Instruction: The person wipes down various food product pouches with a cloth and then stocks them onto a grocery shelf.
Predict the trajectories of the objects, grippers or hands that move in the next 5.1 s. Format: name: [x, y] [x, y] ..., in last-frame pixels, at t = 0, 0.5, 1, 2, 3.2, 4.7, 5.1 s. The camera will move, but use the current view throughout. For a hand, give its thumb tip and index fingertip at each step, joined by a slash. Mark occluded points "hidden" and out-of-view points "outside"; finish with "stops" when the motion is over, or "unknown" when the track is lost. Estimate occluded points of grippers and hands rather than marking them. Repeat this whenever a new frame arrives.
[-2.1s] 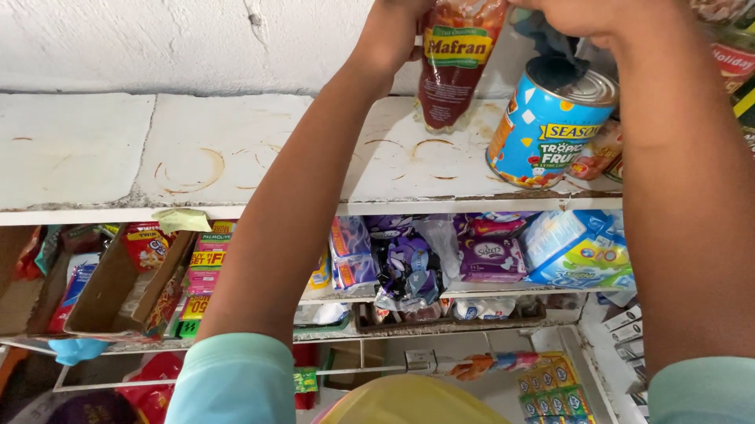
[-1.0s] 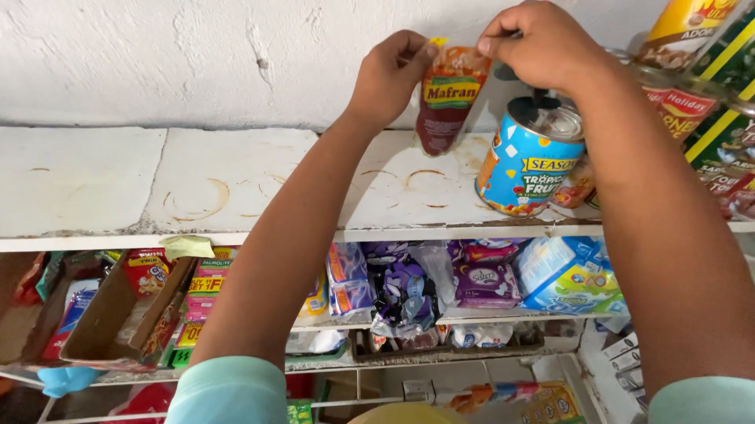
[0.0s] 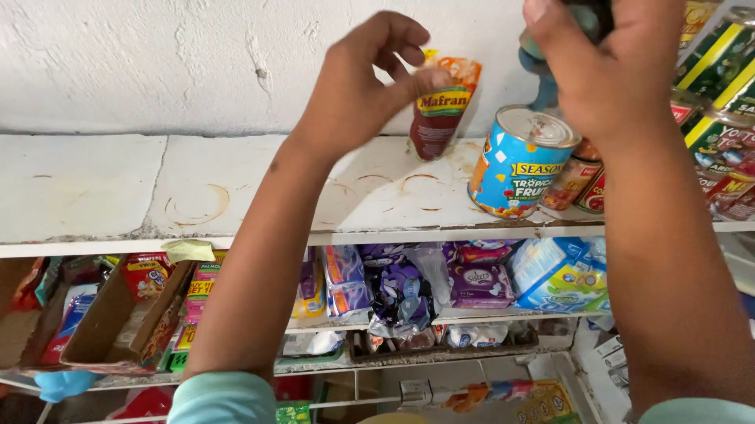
grey-green and blue cloth: [557, 45] [320, 341] outside outside outside outside outside
left hand: [446, 98]/[424, 49] [324, 369]/[302, 351] outside outside outside outside outside
right hand: [545, 30]/[546, 29] [318, 350]/[315, 317] outside outside outside outside outside

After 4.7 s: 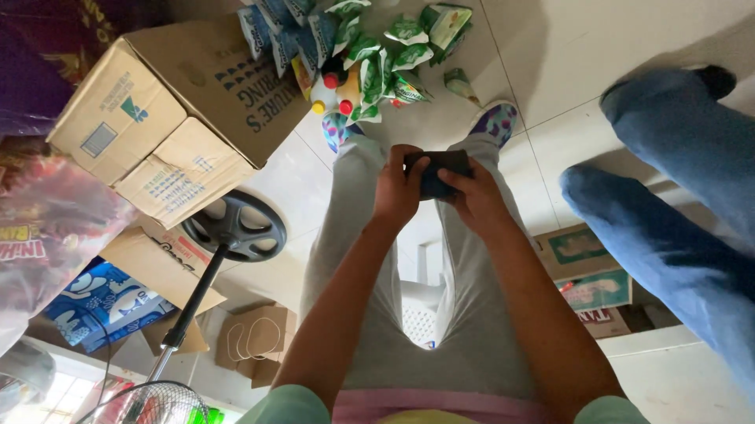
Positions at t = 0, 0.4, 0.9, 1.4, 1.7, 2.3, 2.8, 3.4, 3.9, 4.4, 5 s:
grey-green and blue cloth: [439, 174] [443, 160] [452, 180] [401, 199] [396, 195] [394, 187] [391, 320] [436, 412] [439, 420] outside outside
yellow Silver Swan black beans pouch: [302, 80] [302, 80] [302, 80] [306, 85] [309, 87] [314, 93] [355, 228] [436, 370] [425, 300] [444, 341] [460, 334]
left hand: [424, 161]/[417, 152] [432, 150]/[424, 138] [358, 167]/[354, 158] [345, 132]/[316, 130] [334, 115]/[325, 109] [335, 117]/[322, 115] [311, 315]/[317, 308] outside [390, 404]/[421, 387] outside outside/[441, 405]
right hand: [445, 172]/[444, 158] [445, 161]/[455, 144] [452, 192]/[462, 174] [401, 203]/[415, 191] [397, 202]/[408, 189] [394, 192]/[403, 178] [404, 327]/[412, 324] [453, 416]/[465, 411] outside/[473, 413] outside outside

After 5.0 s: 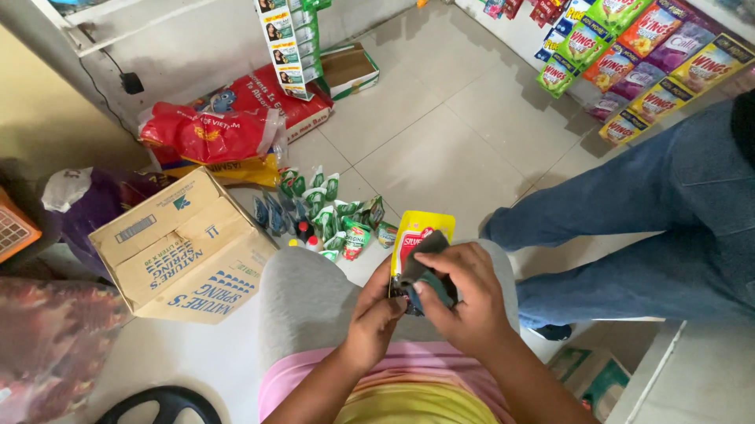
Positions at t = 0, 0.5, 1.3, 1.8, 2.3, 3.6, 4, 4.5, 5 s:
grey-green and blue cloth: [427, 269] [433, 280] [459, 254] [412, 274] [406, 275] [414, 265] [433, 259] [427, 278] [439, 268]
yellow Silver Swan black beans pouch: [420, 257] [426, 269] [426, 290] [404, 291] [454, 264] [455, 250] [411, 312] stops
left hand: [395, 309]/[409, 253] [433, 333]/[437, 269] [427, 328]/[442, 298] [437, 335]/[443, 310] [431, 334]/[439, 316] [423, 330]/[439, 303] [435, 346]/[450, 314] [425, 346]/[438, 333] [418, 343]/[434, 322]
right hand: [422, 285]/[421, 255] [429, 284]/[430, 262] [441, 266]/[449, 243] [407, 285]/[407, 263] [409, 291]/[415, 277] [410, 304]/[406, 274] [417, 301]/[407, 257] [418, 305]/[417, 250] [431, 300]/[422, 254]

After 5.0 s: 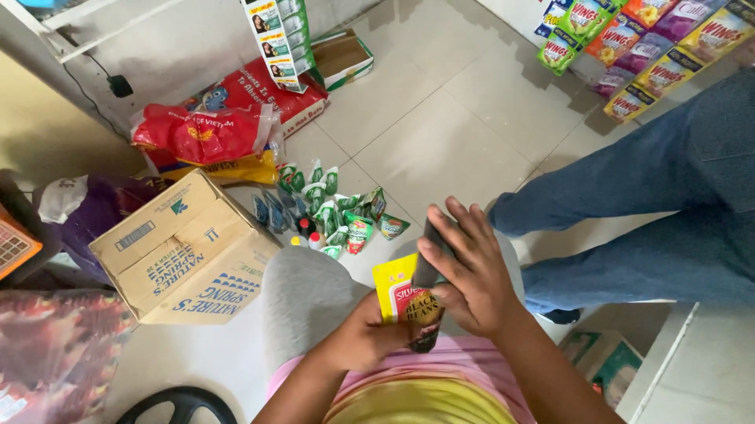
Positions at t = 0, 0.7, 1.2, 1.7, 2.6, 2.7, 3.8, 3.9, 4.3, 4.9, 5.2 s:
grey-green and blue cloth: [434, 259] [409, 276] [423, 262] [440, 284] [405, 295] [407, 295] [411, 267] [413, 275] [401, 295] [404, 308] [397, 322]
yellow Silver Swan black beans pouch: [409, 302] [387, 299] [400, 310] [403, 310] [412, 255] [413, 260] [403, 244] [400, 245] [419, 239] [425, 243] [426, 252]
left hand: [419, 334]/[434, 313] [397, 331]/[414, 299] [399, 326]/[417, 289] [408, 307]/[404, 264] [424, 335]/[418, 254] [425, 337]/[420, 261] [415, 316]/[414, 246] [414, 314]/[409, 243] [422, 320]/[419, 258] [397, 300]/[409, 255] [381, 289]/[406, 244]
right hand: [428, 293]/[415, 246] [398, 333]/[391, 278] [416, 292]/[415, 241] [427, 290]/[431, 257] [416, 312]/[411, 245] [408, 317]/[399, 253] [418, 292]/[408, 253] [418, 300]/[413, 262] [414, 320]/[401, 294] [416, 334]/[404, 309] [413, 341]/[400, 318]

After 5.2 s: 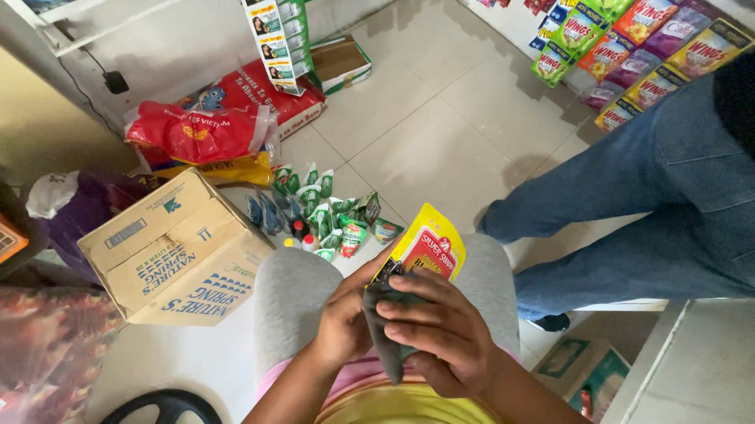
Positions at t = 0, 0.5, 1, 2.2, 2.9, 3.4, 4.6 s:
grey-green and blue cloth: [392, 327] [387, 314] [385, 307] [430, 264] [404, 288] [402, 290] [389, 308]
yellow Silver Swan black beans pouch: [421, 259] [418, 260] [418, 258] [393, 256] [425, 269] stops
left hand: [376, 295]/[401, 251] [365, 281]/[396, 244] [365, 277]/[389, 255] [361, 275]/[375, 247] [383, 290]/[403, 269] [400, 309]/[404, 288] [371, 292]/[403, 270]
right hand: [407, 346]/[395, 323] [400, 338]/[387, 322] [401, 326]/[382, 315] [435, 291]/[425, 275] [424, 299]/[414, 274] [419, 301]/[408, 281] [395, 333]/[399, 307]

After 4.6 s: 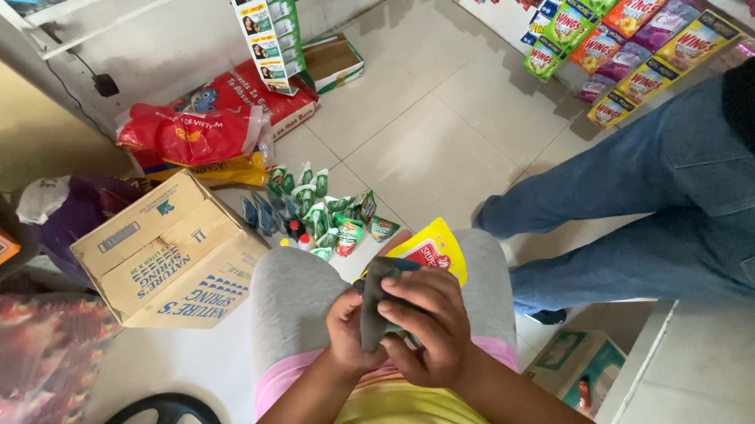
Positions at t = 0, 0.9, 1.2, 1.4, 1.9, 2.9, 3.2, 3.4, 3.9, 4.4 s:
grey-green and blue cloth: [382, 302] [431, 275] [396, 305] [408, 287] [402, 308] [431, 250] [382, 310] [424, 266] [394, 283] [373, 320]
yellow Silver Swan black beans pouch: [420, 264] [388, 249] [392, 249] [385, 249] [408, 265] [407, 287] [423, 267] [397, 277] [399, 276] [420, 277]
left hand: [365, 286]/[396, 264] [350, 265]/[383, 246] [350, 269]/[386, 250] [344, 268]/[379, 251] [360, 278]/[396, 233] [371, 275]/[405, 251] [371, 271]/[413, 250] [353, 266]/[397, 240] [350, 265]/[395, 237] [369, 279]/[400, 245]
right hand: [388, 326]/[392, 300] [421, 290]/[421, 264] [390, 316]/[394, 297] [408, 302]/[409, 283] [398, 324]/[404, 297] [420, 272]/[430, 246] [389, 336]/[390, 307] [420, 285]/[424, 258] [403, 309]/[401, 283] [372, 352]/[367, 328]

